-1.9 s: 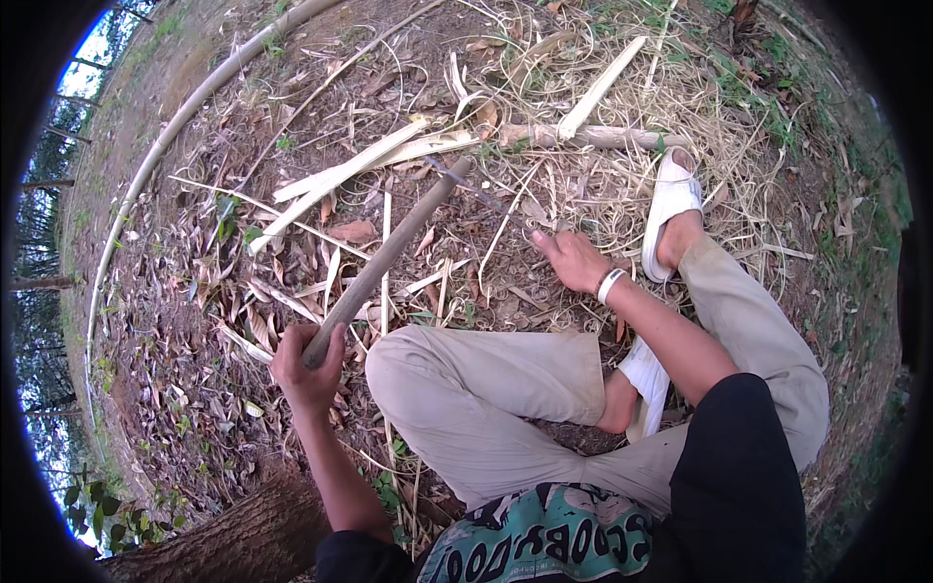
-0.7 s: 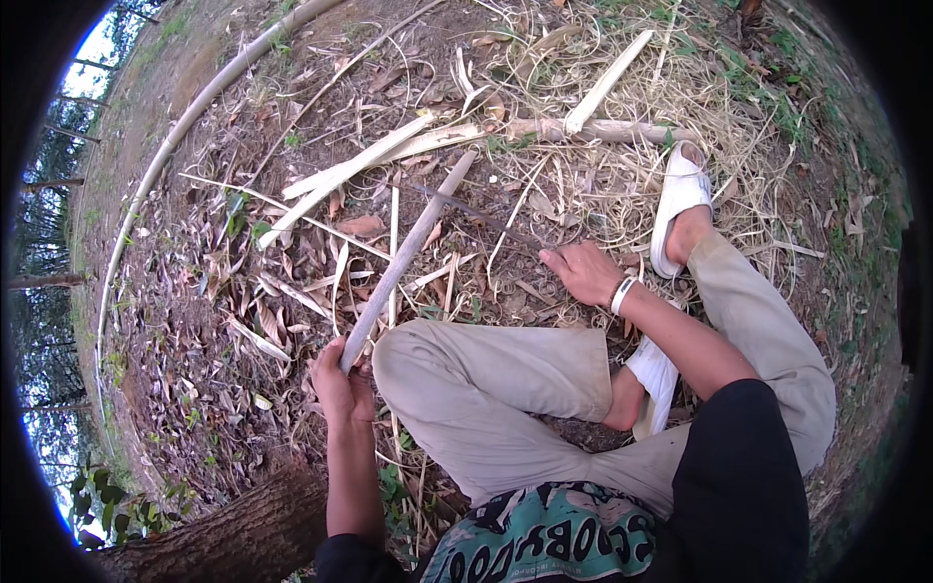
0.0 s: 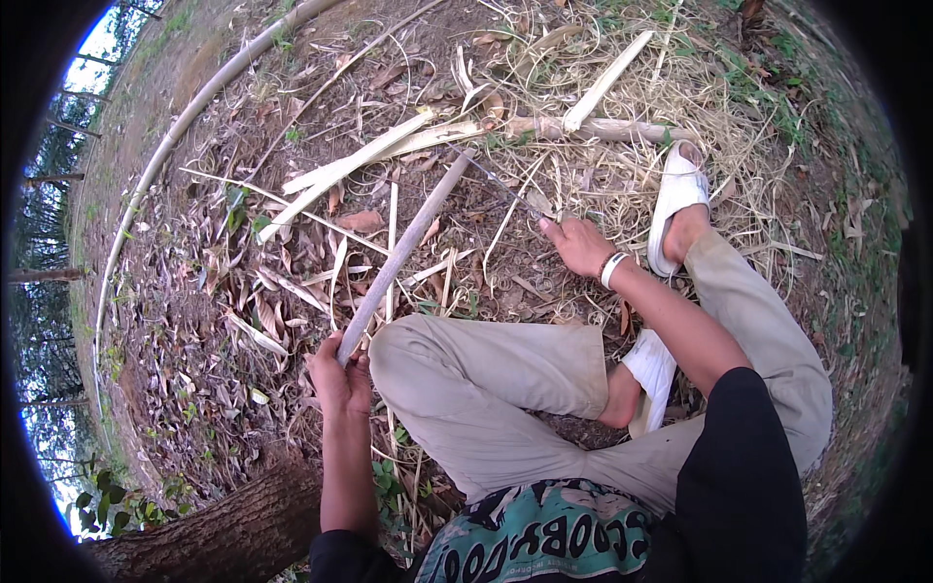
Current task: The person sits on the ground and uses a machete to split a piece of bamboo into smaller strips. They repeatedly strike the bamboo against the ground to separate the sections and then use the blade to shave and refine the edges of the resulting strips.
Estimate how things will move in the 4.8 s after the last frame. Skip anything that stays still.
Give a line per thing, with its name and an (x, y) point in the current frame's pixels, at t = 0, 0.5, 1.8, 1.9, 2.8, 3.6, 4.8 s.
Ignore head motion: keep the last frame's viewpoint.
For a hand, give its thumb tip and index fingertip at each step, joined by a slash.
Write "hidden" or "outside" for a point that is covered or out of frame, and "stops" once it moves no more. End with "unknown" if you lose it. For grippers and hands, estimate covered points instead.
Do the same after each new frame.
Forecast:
machete: (513, 195) (514, 191) (499, 199) (465, 233) (488, 215) (517, 217) (480, 262)
wide tapered bamboo slat: (401, 252) (401, 248) (385, 236) (375, 241) (394, 250) (353, 200) (456, 277)
left hand: (336, 332)/(343, 332) (332, 328)/(336, 326) (312, 305)/(307, 293) (283, 321)/(300, 299) (343, 345)/(344, 328) (272, 244)/(257, 233) (361, 312)/(394, 318)
right hand: (542, 227)/(568, 251) (543, 212)/(570, 242) (540, 247)/(565, 277) (514, 271)/(541, 294) (528, 262)/(551, 282) (523, 271)/(549, 295) (514, 299)/(532, 319)

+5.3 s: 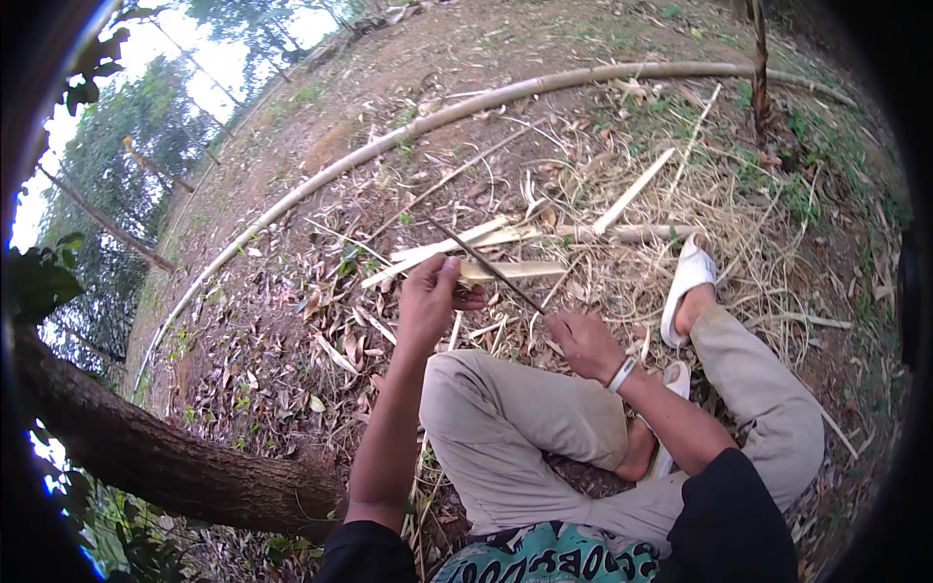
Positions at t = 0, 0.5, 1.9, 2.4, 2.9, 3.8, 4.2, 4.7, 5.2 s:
machete: (503, 278) (556, 261) (492, 314) (502, 305) (550, 303) (593, 315) (579, 314) (552, 314) (508, 332)
wide tapered bamboo slat: (493, 271) (518, 255) (488, 299) (501, 267) (506, 280) (502, 287) (496, 290) (540, 300) (546, 308)
left hand: (452, 254)/(466, 261) (464, 220)/(470, 222) (370, 306)/(416, 301) (403, 261)/(432, 266) (411, 280)/(438, 282) (401, 286)/(424, 289) (404, 289)/(420, 285) (503, 363)/(483, 320) (547, 375)/(511, 343)
right hand: (547, 317)/(561, 333) (564, 281)/(587, 306) (547, 368)/(550, 354) (560, 354)/(562, 338) (571, 338)/(573, 326) (620, 346)/(624, 341) (605, 352)/(608, 341) (584, 360)/(586, 348) (574, 370)/(572, 354)

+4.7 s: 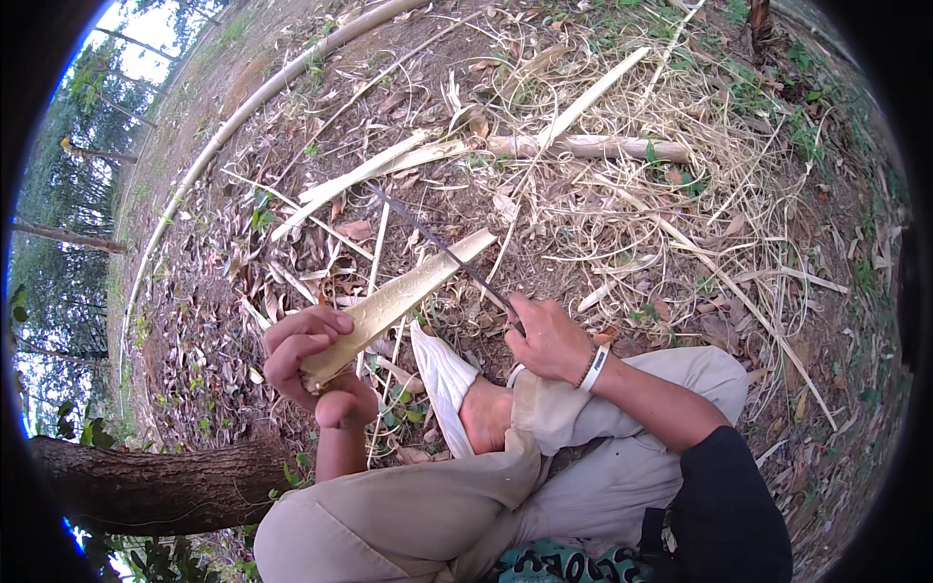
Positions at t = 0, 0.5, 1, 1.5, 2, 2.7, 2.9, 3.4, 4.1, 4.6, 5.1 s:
machete: (466, 268) (403, 303) (457, 246) (438, 261) (470, 272) (506, 259) (529, 246) (445, 270) (449, 252) (468, 172) (388, 36)
wide tapered bamboo slat: (401, 296) (418, 301) (416, 295) (380, 288) (359, 239) (361, 234) (356, 232) (367, 254) (352, 254) (370, 211) (440, 168)
left hand: (337, 420)/(317, 341) (420, 414)/(358, 375) (415, 390)/(350, 354) (355, 367)/(301, 341) (257, 253)/(247, 254) (256, 237)/(247, 235) (245, 236)/(235, 236) (268, 290)/(265, 278) (282, 286)/(270, 270) (299, 213)/(297, 194) (407, 116)/(405, 107)
right hand: (513, 330)/(515, 312) (496, 350)/(493, 326) (509, 306)/(514, 292) (501, 307)/(504, 287) (534, 317)/(537, 300) (564, 310)/(567, 296) (568, 289)/(572, 277) (512, 333)/(514, 319) (516, 319)/(518, 307) (541, 276)/(542, 264) (531, 195)/(532, 173)

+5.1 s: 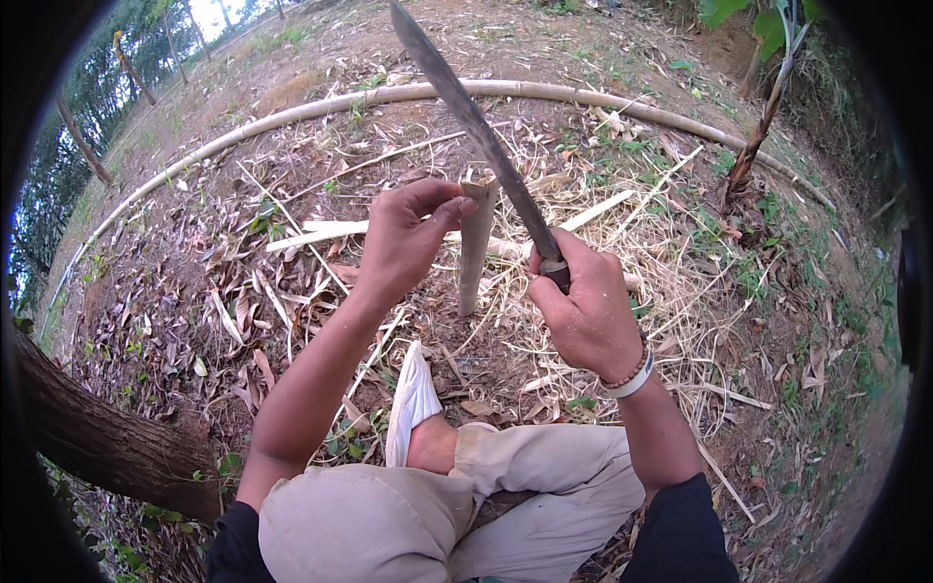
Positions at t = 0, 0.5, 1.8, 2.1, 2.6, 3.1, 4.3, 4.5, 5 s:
machete: (493, 153) (498, 167) (534, 204) (528, 251) (525, 250) (476, 201) (489, 241) (484, 242) (477, 265)
wide tapered bamboo slat: (474, 248) (475, 250) (495, 266) (488, 271) (489, 269) (457, 215) (462, 219) stops
long thin bamboo strip: hidden hidden hidden hidden hidden (473, 163) (504, 186) (493, 189) (488, 205)
left hand: (467, 204)/(465, 197) (469, 205)/(470, 202) outside (498, 126)/(473, 127) (454, 153)/(431, 167) (468, 189)/(446, 171) (460, 178)/(466, 168) (460, 174)/(464, 161) (459, 171)/(458, 155)
right hand: (540, 281)/(542, 269) (532, 279)/(537, 275) (581, 306)/(587, 302) (566, 334)/(563, 318) (564, 307)/(579, 301) (483, 269)/(500, 268) (523, 280)/(529, 271) (510, 303)/(509, 302) (506, 321)/(505, 318)

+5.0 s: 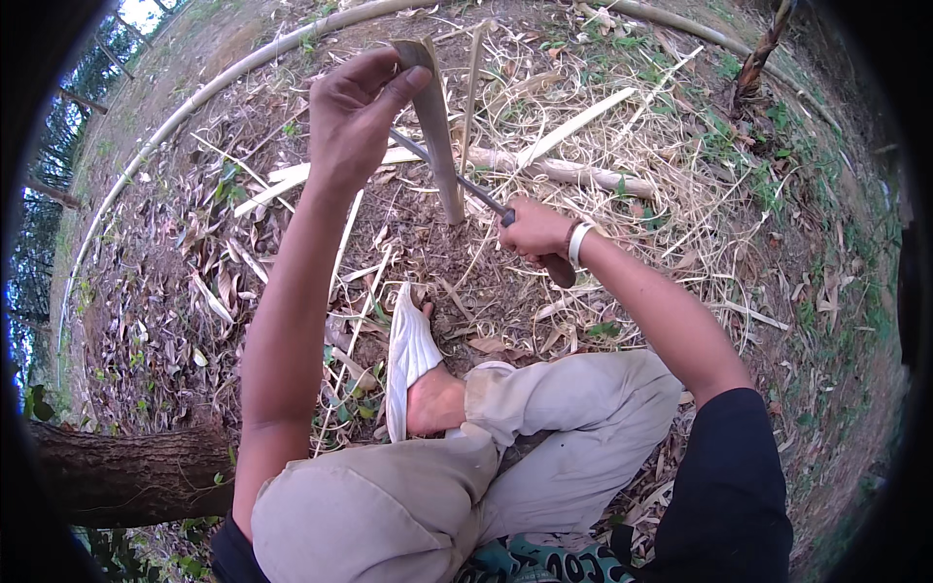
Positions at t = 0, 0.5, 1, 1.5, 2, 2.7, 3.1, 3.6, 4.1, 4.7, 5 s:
machete: (466, 184) (515, 191) (484, 246) (498, 253) (472, 225) (405, 280) (405, 267) (406, 248) (451, 207) (391, 245) (447, 236)
wide tapered bamboo slat: (437, 138) (402, 142) (382, 166) (315, 142) (417, 253) (443, 261) (434, 256) (439, 256) (429, 239) (367, 224) (361, 219)
long thin bamboo strip: (469, 114) (551, 202) (577, 171) (565, 179) stops
left hand: (423, 77)/(420, 58) (346, 88)/(349, 75) (297, 130)/(299, 120) (163, 141)/(163, 132) (377, 305)/(369, 292) (396, 345)/(407, 317) (394, 327)/(389, 311) (394, 334)/(401, 313) (387, 302)/(380, 294) (298, 222)/(283, 224) (283, 215)/(275, 213)
right hand: (509, 244)/(507, 241) (527, 260)/(536, 254) (505, 288)/(509, 278) (522, 300)/(527, 295) (511, 278)/(517, 286) (486, 298)/(506, 312) (480, 302)/(504, 309) (479, 277)/(499, 291) (495, 232)/(511, 251) (469, 287)/(486, 296) (490, 266)/(502, 278)

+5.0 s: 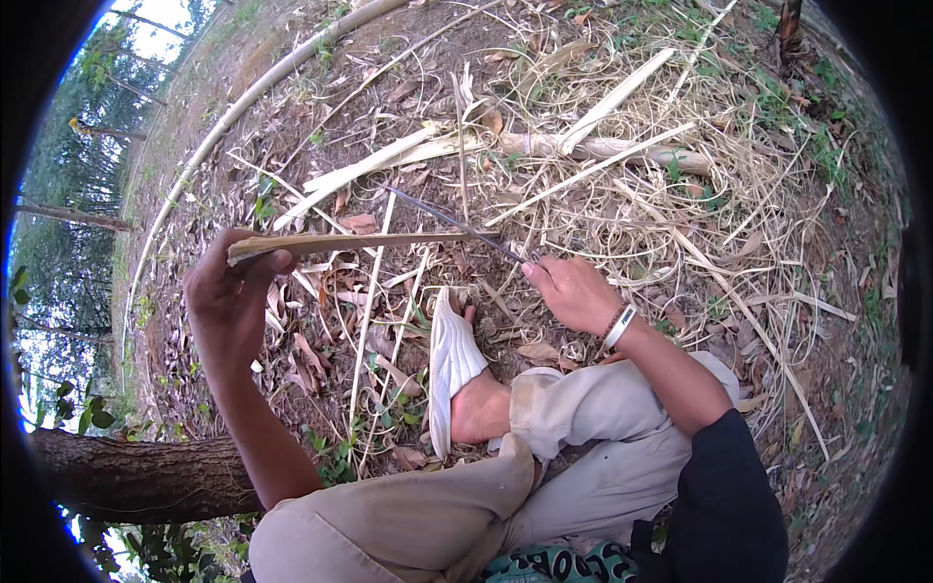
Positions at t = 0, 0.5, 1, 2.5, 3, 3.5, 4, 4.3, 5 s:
machete: (481, 238) (463, 264) (532, 248) (488, 280) (508, 244) (449, 47) hidden (413, 82) (496, 121)
wide tapered bamboo slat: (364, 240) (374, 265) (385, 264) (354, 264) (346, 236) (406, 197) (459, 202) (475, 209) (488, 230)
left hand: (281, 250)/(273, 248) (302, 284)/(291, 278) (299, 293)/(288, 284) (256, 285)/(240, 273) (257, 236)/(242, 220) (361, 175)/(358, 158) (434, 168)/(422, 171) (449, 170)/(440, 160) unknown
right hand: (528, 269)/(545, 279) (531, 302)/(547, 316) (563, 279)/(578, 296) (553, 310)/(575, 322) (569, 279)/(586, 304) (525, 284)/(545, 267) (629, 305)/(651, 253) (569, 266)/(597, 241) (638, 312)/(659, 291)

